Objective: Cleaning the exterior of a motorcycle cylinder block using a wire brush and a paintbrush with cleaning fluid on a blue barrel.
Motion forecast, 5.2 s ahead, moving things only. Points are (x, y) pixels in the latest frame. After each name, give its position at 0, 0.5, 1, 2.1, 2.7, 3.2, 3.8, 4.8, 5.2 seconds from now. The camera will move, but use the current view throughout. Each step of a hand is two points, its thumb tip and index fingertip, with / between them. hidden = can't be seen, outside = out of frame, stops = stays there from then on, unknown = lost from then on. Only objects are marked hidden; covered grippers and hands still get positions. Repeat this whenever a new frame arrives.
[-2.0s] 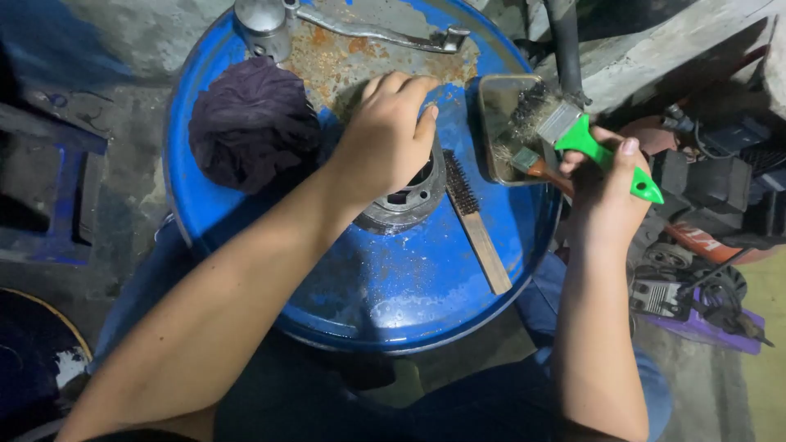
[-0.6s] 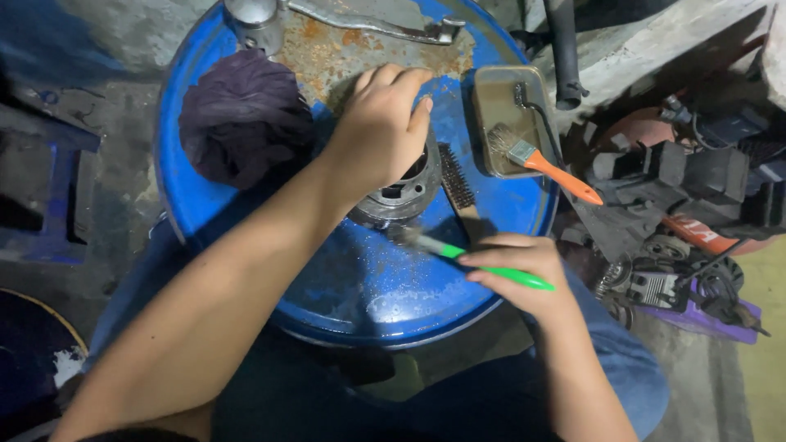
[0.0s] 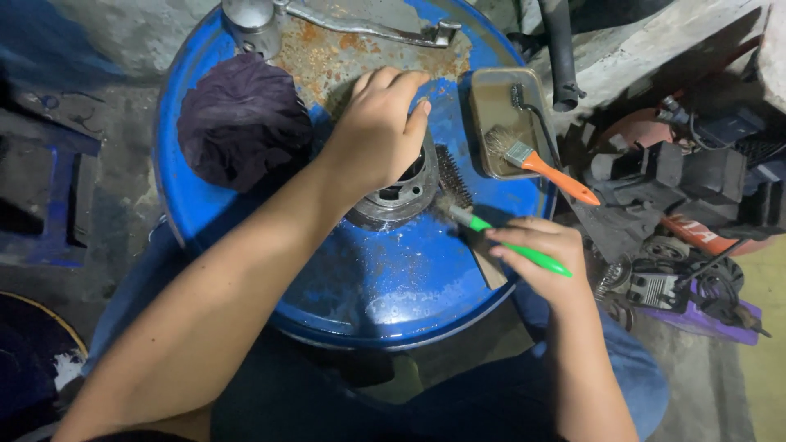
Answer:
green-handled paintbrush: (494, 231) (469, 242) (475, 251) (485, 188) (456, 232) (425, 248) (409, 253) (530, 151) (507, 146)
metal motorcycle cylinder block: (388, 171) (388, 172) (388, 164) (384, 157) stops
left hand: (425, 103)/(427, 77) (425, 104)/(426, 75) (449, 146)/(423, 101) (438, 149)/(443, 96) (438, 144)/(440, 100) (436, 146)/(436, 99) (438, 143)/(435, 105) (434, 142)/(444, 94) (429, 131)/(438, 109)
right hand: (490, 252)/(490, 238) (474, 264)/(468, 242) (482, 278)/(473, 263) (497, 205)/(489, 184) (464, 254)/(459, 227) (435, 269)/(423, 240) (415, 275)/(406, 252) (519, 160)/(523, 142) (483, 236)/(510, 202)

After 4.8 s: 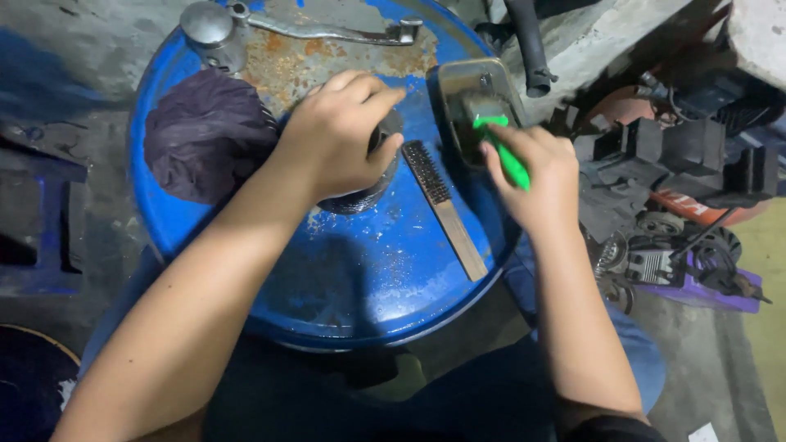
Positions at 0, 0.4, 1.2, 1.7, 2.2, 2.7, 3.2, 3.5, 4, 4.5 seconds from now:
green-handled paintbrush: (496, 138) (475, 134) stops
wooden-handled wire brush: (445, 210) (445, 210) (445, 212) (431, 217) (432, 200) (414, 189) (407, 207) (398, 153) (392, 144) (398, 182)
left hand: (397, 137)/(403, 89) (392, 127)/(400, 104) (387, 127)/(395, 100) (389, 126)/(394, 103) (383, 121)/(386, 102) (375, 123)/(385, 102) (375, 121)/(386, 111) (375, 116)/(383, 96) (373, 122)/(379, 95) (377, 123)/(378, 102)
right hand: (487, 147)/(488, 129) (458, 227)/(482, 190) (460, 251)/(484, 241) (443, 262)/(456, 253) (424, 253)/(431, 222) (406, 244)/(416, 209) (404, 263)/(414, 225) (406, 198)/(412, 164) (400, 191)/(407, 158) (408, 234)/(418, 201)

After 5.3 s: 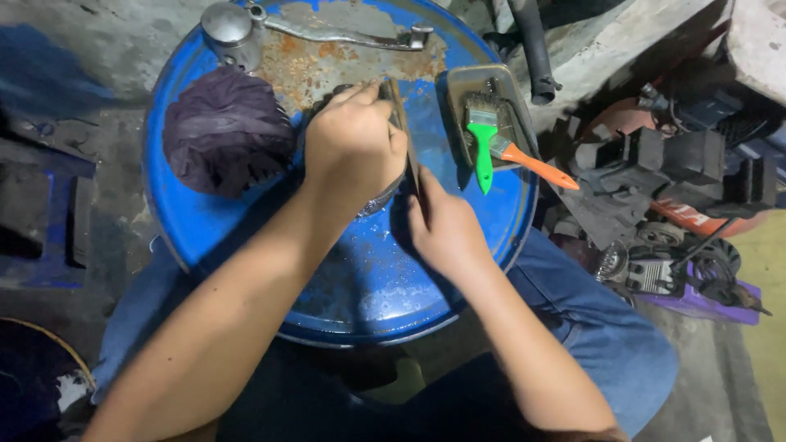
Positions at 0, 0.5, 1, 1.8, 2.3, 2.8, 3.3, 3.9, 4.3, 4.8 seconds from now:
wooden-handled wire brush: (407, 145) (419, 199) (418, 191) (419, 209) (404, 142) (418, 207) (421, 212) (415, 171) (415, 177) (421, 209)
right hand: (412, 201)/(420, 164) (418, 254)/(423, 219) (419, 254)/(426, 219) (417, 266)/(427, 229) (405, 189)/(413, 158) (416, 260)/(422, 224) (419, 272)/(425, 232) (416, 229)/(424, 196) (414, 227)/(424, 196) (422, 269)/(430, 233)

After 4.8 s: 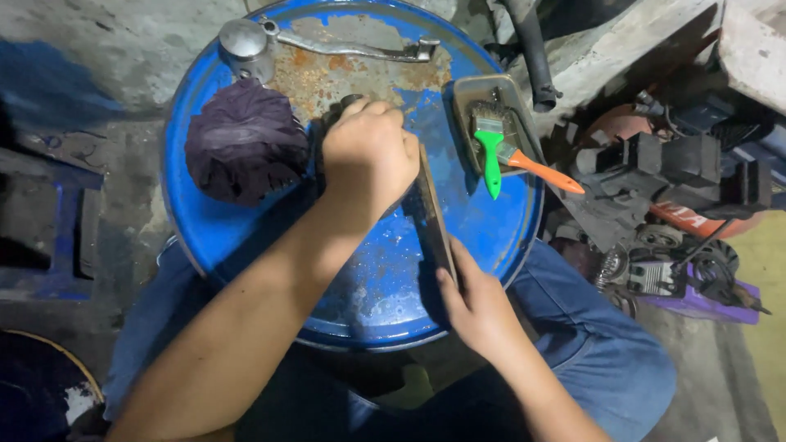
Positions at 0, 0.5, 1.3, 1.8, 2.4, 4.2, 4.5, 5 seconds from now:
wooden-handled wire brush: (435, 214) (419, 148) (430, 166) (432, 179) (438, 208) (450, 117) (433, 193) (418, 154)
right hand: (438, 272)/(444, 236) (421, 197)/(427, 165) (430, 211)/(436, 181) (432, 227)/(439, 198) (446, 254)/(441, 223) (459, 176)/(443, 137) (447, 235)/(445, 205) (430, 200)/(422, 168)

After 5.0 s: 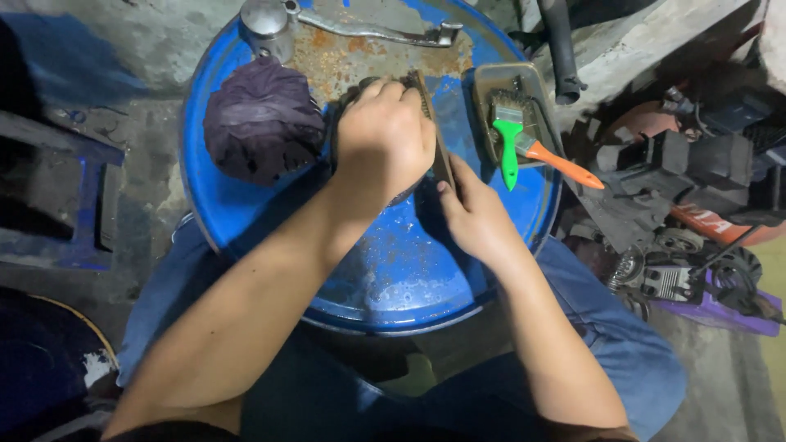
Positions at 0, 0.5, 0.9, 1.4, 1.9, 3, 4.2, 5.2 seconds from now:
wooden-handled wire brush: (435, 138) (440, 164) (447, 186) (430, 124) (439, 157) (441, 179) (421, 124) (437, 192)
left hand: (417, 113)/(409, 119) (416, 115)/(412, 117) (413, 117)/(408, 125) (413, 117)/(409, 119) (412, 120)/(417, 116) (412, 117)/(412, 118) (407, 121)/(412, 103) (407, 120)/(412, 100)
right hand: (445, 185)/(438, 152) (444, 211)/(451, 180) (449, 239)/(454, 206) (432, 178)/(439, 147) (436, 209)/(444, 180) (435, 240)/(445, 201) (423, 183)/(431, 146) (437, 248)/(442, 213)

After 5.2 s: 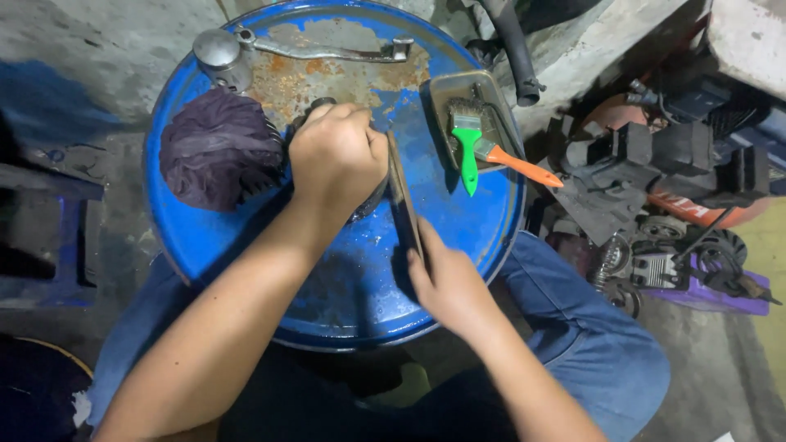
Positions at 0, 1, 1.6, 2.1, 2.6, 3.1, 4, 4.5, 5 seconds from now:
wooden-handled wire brush: (404, 199) (404, 206) (408, 239) (404, 196) (393, 154) (415, 234) (390, 146) (410, 195) (415, 203)
left hand: (368, 132)/(372, 111) (370, 129)/(373, 108) (368, 133)/(375, 113) (370, 132)/(378, 115) (368, 132)/(376, 113) (371, 126)/(375, 114) (365, 135)/(370, 134) (365, 133)/(373, 114) (367, 133)/(376, 117)
right hand: (407, 254)/(412, 218) (403, 256)/(409, 223) (411, 290)/(413, 242) (405, 247)/(409, 211) (397, 203)/(402, 169) (421, 289)/(422, 245) (399, 199)/(397, 163) (421, 238)/(413, 202) (431, 250)/(419, 207)

